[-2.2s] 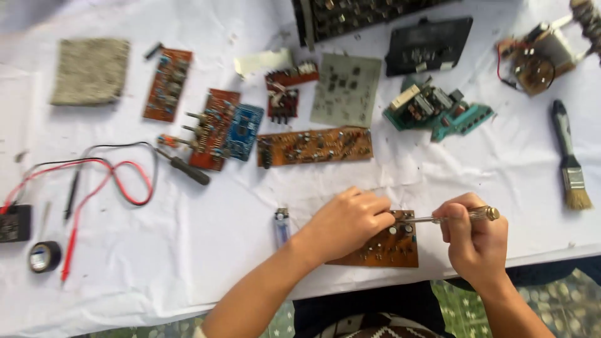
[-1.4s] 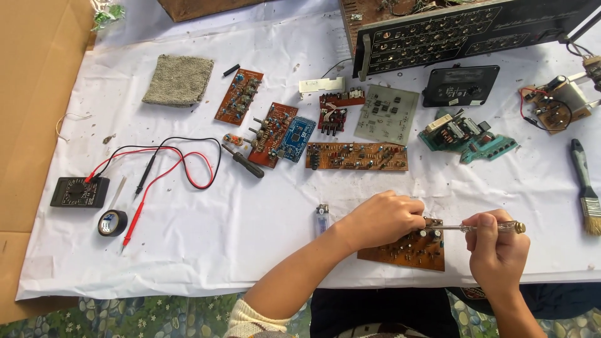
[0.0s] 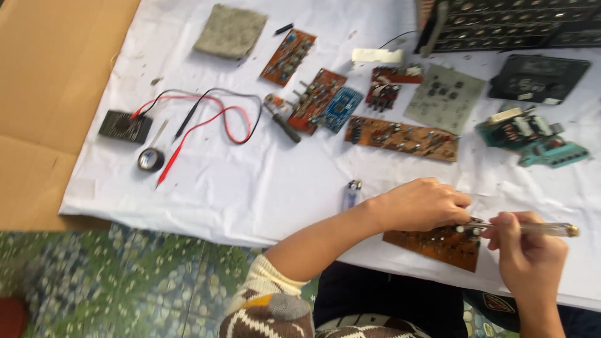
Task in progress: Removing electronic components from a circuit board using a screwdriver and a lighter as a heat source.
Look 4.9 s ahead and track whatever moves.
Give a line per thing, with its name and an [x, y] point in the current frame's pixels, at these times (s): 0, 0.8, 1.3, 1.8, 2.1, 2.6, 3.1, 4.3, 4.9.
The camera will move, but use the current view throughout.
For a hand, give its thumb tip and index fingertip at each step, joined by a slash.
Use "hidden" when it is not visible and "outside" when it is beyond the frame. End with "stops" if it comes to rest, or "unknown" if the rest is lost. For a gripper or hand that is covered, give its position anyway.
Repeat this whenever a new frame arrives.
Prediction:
clear-handled tester screwdriver: [521, 228] [549, 229] [534, 235] [533, 229] [532, 233] [528, 236] [528, 236] [525, 219] [523, 219]
left hand: [458, 218]/[449, 218] [452, 207]/[449, 215] [457, 198]/[452, 210] [462, 195]/[455, 209] [463, 192]/[454, 207] [462, 195]/[452, 209] [462, 196]/[451, 208] [453, 214]/[454, 218] [460, 218]/[453, 219]
right hand: [507, 214]/[493, 227] [531, 214]/[528, 224] [510, 220]/[502, 230] [511, 216]/[505, 226] [515, 222]/[505, 231] [514, 225]/[503, 232] [516, 227]/[506, 233] [510, 207]/[491, 223] [509, 207]/[490, 223]

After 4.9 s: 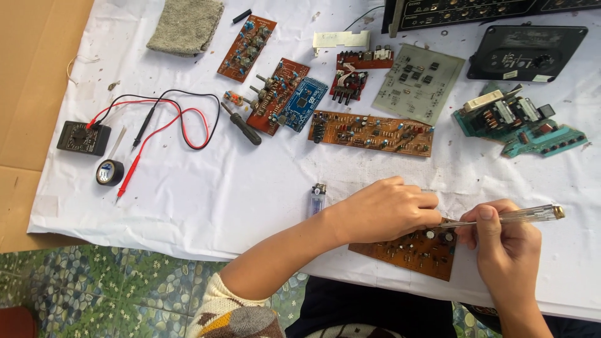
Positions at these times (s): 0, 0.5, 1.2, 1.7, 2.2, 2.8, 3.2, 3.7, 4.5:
clear-handled tester screwdriver: [502, 218] [501, 221] [501, 222] [502, 222] [497, 222] [502, 221] [502, 230] [500, 245] [499, 244]
left hand: [430, 220]/[424, 221] [428, 220]/[425, 223] [428, 226]/[417, 222] [430, 224]/[413, 225] [427, 221]/[424, 219] [422, 220]/[424, 217] [424, 206]/[418, 216] [429, 194]/[416, 212] [418, 199]/[413, 207]
right hand: [485, 205]/[467, 223] [487, 207]/[467, 227] [485, 210]/[466, 226] [486, 208]/[467, 224] [483, 208]/[467, 226] [481, 209]/[470, 222] [481, 218]/[477, 228] [486, 235]/[477, 244] [483, 234]/[476, 243]

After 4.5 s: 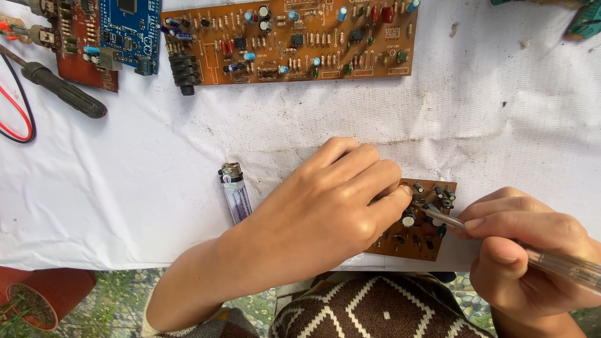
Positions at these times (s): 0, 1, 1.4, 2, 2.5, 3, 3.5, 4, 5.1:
clear-handled tester screwdriver: [526, 253] [517, 242] [516, 240] [521, 233] [522, 235] [522, 231] [560, 251] [542, 285] [526, 248]
left hand: [387, 182]/[378, 206] [388, 177]/[371, 210] [378, 179]/[357, 220] [395, 185]/[366, 220] [394, 179]/[375, 214] [394, 180]/[372, 215] [393, 197]/[372, 226] [414, 245]/[401, 248] [404, 245]/[397, 231]
right hand: [501, 245]/[483, 231] [508, 236]/[487, 223] [504, 230]/[482, 223] [507, 217]/[483, 215] [506, 222]/[486, 218] [508, 215]/[481, 215] [533, 230]/[501, 224] [518, 283]/[488, 279] [501, 243]/[463, 235]

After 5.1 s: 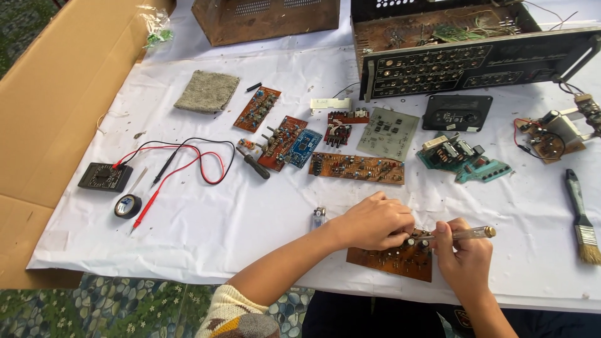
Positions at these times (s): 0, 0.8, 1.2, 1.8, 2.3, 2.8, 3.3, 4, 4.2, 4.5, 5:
clear-handled tester screwdriver: [455, 236] [457, 235] [454, 234] [453, 233] [454, 229] [454, 232] [453, 238] [452, 244] [452, 247] [449, 251] [447, 251]
right hand: [442, 226]/[433, 244] [443, 225]/[437, 244] [436, 221]/[432, 244] [436, 222]/[433, 235] [438, 217]/[433, 234] [438, 223]/[432, 237] [436, 229]/[433, 238] [436, 235]/[436, 243] [433, 238]/[434, 244] [429, 241]/[435, 245] [427, 241]/[434, 245]

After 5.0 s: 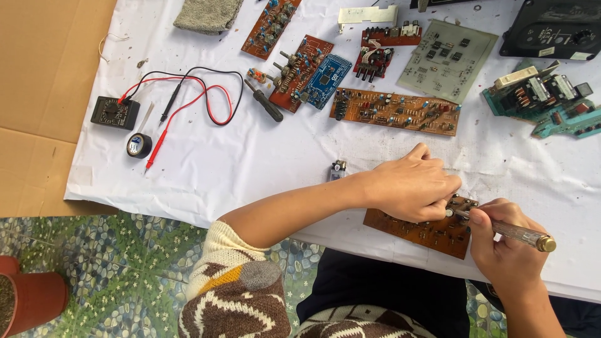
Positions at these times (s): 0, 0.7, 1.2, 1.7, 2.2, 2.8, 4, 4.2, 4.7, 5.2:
clear-handled tester screwdriver: [501, 227] [502, 230] [508, 230] [530, 224] [519, 232] [514, 250] [519, 232] [519, 232] [512, 230] [506, 238]
left hand: [440, 201]/[430, 201] [447, 196]/[439, 202] [432, 182]/[433, 186] [440, 235]/[436, 179] [431, 181]/[428, 175] [427, 182]/[424, 176] [417, 179]/[418, 182] [420, 178]/[419, 185] [429, 191]/[431, 179] [425, 184]/[428, 177]
right hand: [475, 213]/[483, 217] [476, 215]/[484, 219] [480, 212]/[486, 215] [519, 218]/[502, 217] [517, 223]/[504, 237] [528, 252]/[510, 253] [511, 228]/[501, 228] [515, 228]/[502, 231] [510, 225]/[496, 233] [497, 229]/[486, 233]

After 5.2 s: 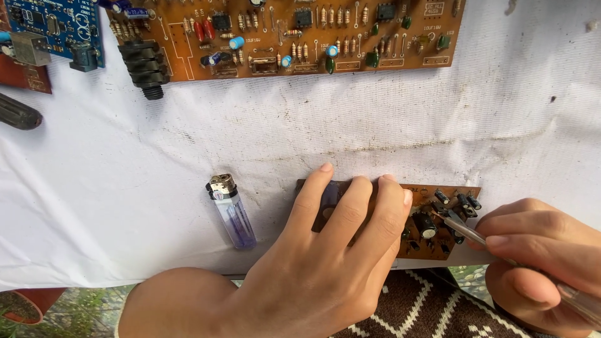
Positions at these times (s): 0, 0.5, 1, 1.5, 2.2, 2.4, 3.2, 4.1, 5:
clear-handled tester screwdriver: [540, 280] [546, 273] [569, 277] [577, 245] [583, 254] [577, 259] [566, 259] [566, 263] [577, 258]
left hand: [400, 223]/[403, 192] [407, 222]/[392, 194] [402, 231]/[421, 203] [405, 229]/[423, 203] [407, 228]/[422, 204] [410, 228]/[422, 203] [400, 224]/[417, 177] [399, 216]/[418, 181] [381, 268]/[412, 187]
right hand: [529, 276]/[497, 238] [543, 287]/[495, 247] [534, 255]/[503, 234] [550, 238]/[504, 227] [550, 246]/[498, 230] [544, 248]/[496, 230] [537, 260]/[500, 224] [526, 260]/[490, 235] outside/[536, 246]

